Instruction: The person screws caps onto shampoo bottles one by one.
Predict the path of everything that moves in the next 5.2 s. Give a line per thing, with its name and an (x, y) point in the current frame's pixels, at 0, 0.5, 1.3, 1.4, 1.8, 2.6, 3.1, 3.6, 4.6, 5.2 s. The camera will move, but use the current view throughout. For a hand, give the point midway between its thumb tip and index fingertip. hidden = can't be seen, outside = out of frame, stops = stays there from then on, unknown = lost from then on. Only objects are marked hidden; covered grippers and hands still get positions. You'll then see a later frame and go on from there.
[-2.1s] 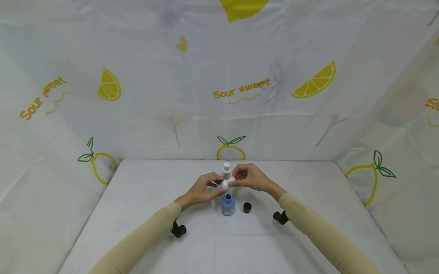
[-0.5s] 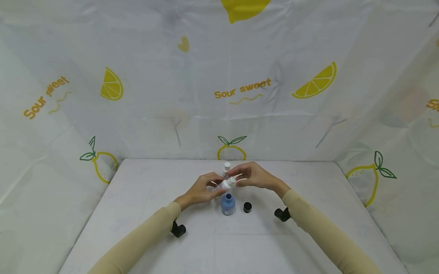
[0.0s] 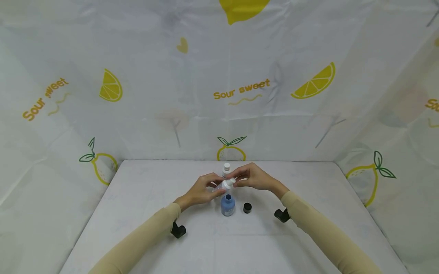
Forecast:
left hand: (231, 188) (231, 188) (231, 188) (231, 188) (231, 188) (232, 188) (233, 188) (233, 187) (228, 203) (234, 205)
right hand: (235, 183) (236, 183) (235, 183) (235, 183) (236, 183) (237, 183) (242, 182) (251, 186) (258, 196) (257, 204)

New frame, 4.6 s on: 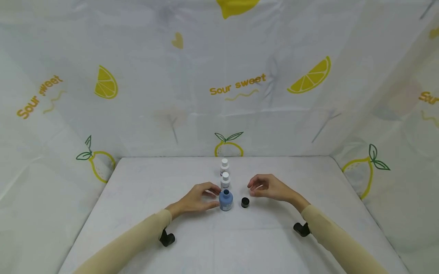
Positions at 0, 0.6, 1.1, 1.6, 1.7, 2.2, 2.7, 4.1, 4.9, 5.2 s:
black bottle cap: (245, 202) (245, 202) (245, 202) (245, 202) (245, 202) (242, 195) (238, 193) (231, 192) stops
right hand: (255, 191) (255, 199) (252, 202) (250, 203) (250, 204) (246, 197) (242, 195) (233, 196) stops

